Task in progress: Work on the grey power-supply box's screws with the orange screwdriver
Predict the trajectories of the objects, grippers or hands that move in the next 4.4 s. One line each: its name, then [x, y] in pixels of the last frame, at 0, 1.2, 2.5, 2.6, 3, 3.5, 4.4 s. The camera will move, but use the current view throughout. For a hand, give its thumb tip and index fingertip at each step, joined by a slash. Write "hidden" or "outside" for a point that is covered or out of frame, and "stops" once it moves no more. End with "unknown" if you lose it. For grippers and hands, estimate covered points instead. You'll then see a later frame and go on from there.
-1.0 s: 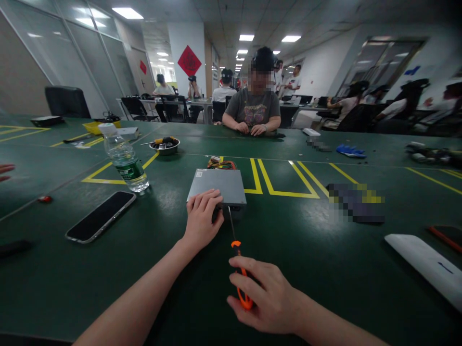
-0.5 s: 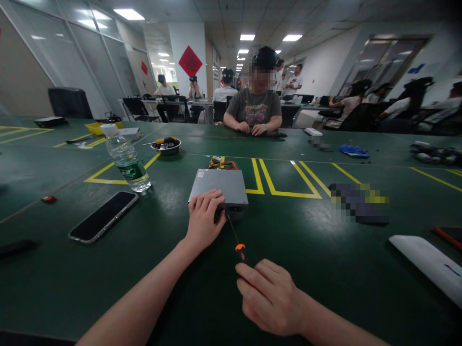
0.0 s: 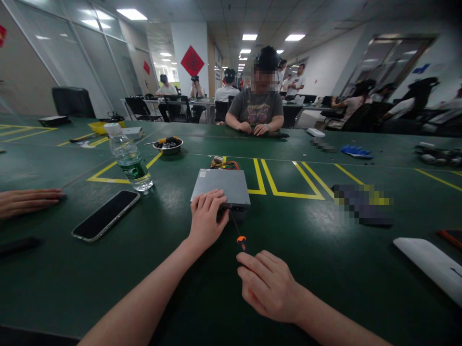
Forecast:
orange and black screwdriver: [243, 246] [231, 251] stops
right hand: [246, 278]/[239, 277] [230, 298]/[222, 277] [230, 293]/[229, 289] [229, 297]/[230, 289] [225, 297]/[225, 285] [222, 298]/[219, 283] [221, 293]/[219, 278]

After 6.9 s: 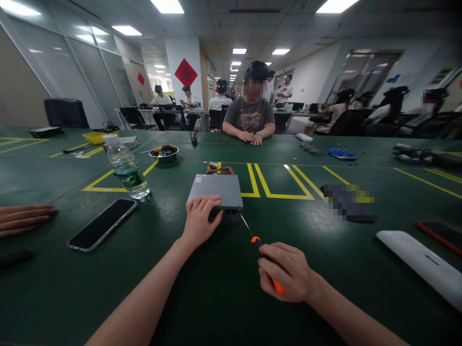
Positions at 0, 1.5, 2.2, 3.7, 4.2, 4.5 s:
orange and black screwdriver: [259, 247] [247, 250] stops
right hand: [265, 269]/[260, 269] [243, 294]/[248, 277] [247, 277]/[243, 277] [253, 279]/[245, 269] [253, 272]/[243, 266] [248, 281]/[243, 268]

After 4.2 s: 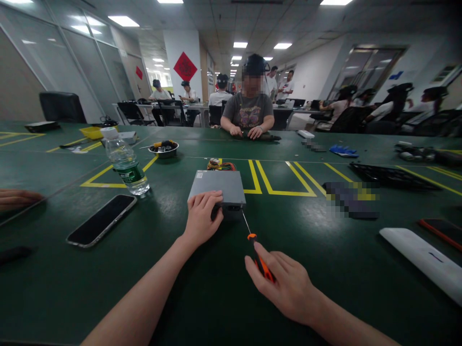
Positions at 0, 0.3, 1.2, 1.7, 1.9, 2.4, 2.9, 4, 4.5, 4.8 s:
orange and black screwdriver: [254, 244] [251, 246] [249, 246] [259, 243] [257, 244] [253, 246] [240, 251] [228, 249] stops
right hand: [257, 269]/[247, 263] [252, 278]/[247, 265] [247, 286]/[244, 273] [269, 262]/[261, 258] [262, 259]/[260, 260] [254, 253]/[257, 260] [247, 258]/[244, 267] [228, 249]/[224, 256] [235, 250]/[226, 250] [237, 250]/[227, 250]

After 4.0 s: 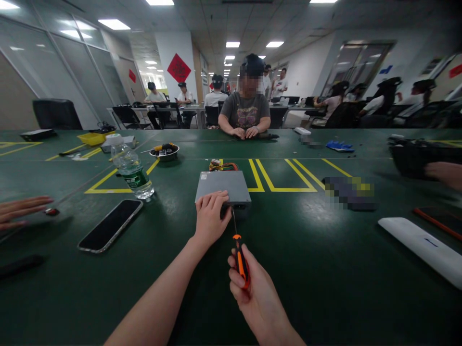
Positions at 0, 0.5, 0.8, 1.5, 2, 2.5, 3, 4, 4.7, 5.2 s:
orange and black screwdriver: [238, 246] [241, 245] [240, 244] [238, 246] [239, 245] [238, 246] [238, 246] [237, 245] [240, 246] [255, 247]
right hand: [239, 247]/[235, 253] [245, 247]/[237, 247] [246, 247]/[238, 247] [239, 244]/[236, 248] [238, 245]/[236, 248] [238, 244]/[234, 248] [239, 244]/[232, 249] [240, 243]/[229, 245] [243, 242]/[234, 247] [258, 245]/[249, 248]

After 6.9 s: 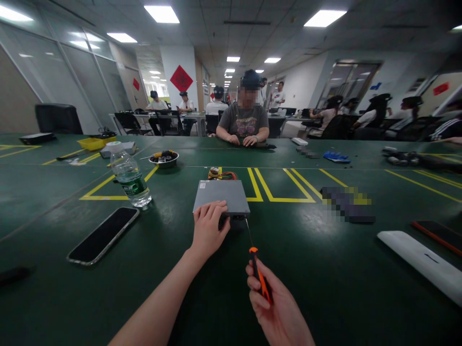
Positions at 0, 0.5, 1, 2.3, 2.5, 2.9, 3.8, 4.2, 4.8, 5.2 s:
orange and black screwdriver: [255, 259] [254, 259] [255, 259] [256, 260] [256, 259] [255, 260] [239, 260] [240, 259] [238, 259] [235, 259]
right hand: [257, 262]/[251, 261] [258, 264]/[250, 261] [257, 260]/[249, 257] [258, 261]/[252, 261] [258, 260]/[254, 261] [257, 258]/[253, 262] [243, 254]/[236, 263] [242, 256]/[238, 263] [241, 259]/[233, 262] [239, 259]/[228, 259]

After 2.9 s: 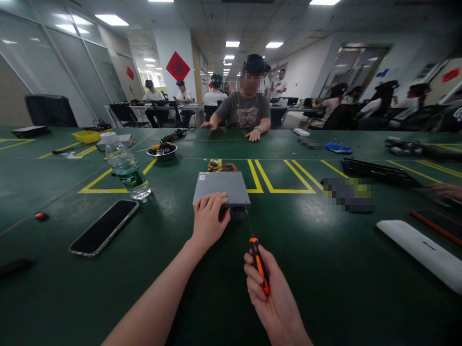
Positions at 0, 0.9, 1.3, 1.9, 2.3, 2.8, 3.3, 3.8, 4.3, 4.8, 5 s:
orange and black screwdriver: [256, 250] [240, 250] [240, 249] [238, 249] [236, 249] [237, 249] [238, 249] [237, 249] [239, 250] stops
right hand: [257, 248]/[254, 252] [243, 244]/[237, 252] [243, 246]/[238, 253] [241, 249]/[234, 251] [239, 249]/[229, 249] [241, 249]/[230, 250] [242, 248]/[232, 249] [240, 250]/[230, 249] [242, 248]/[236, 252] stops

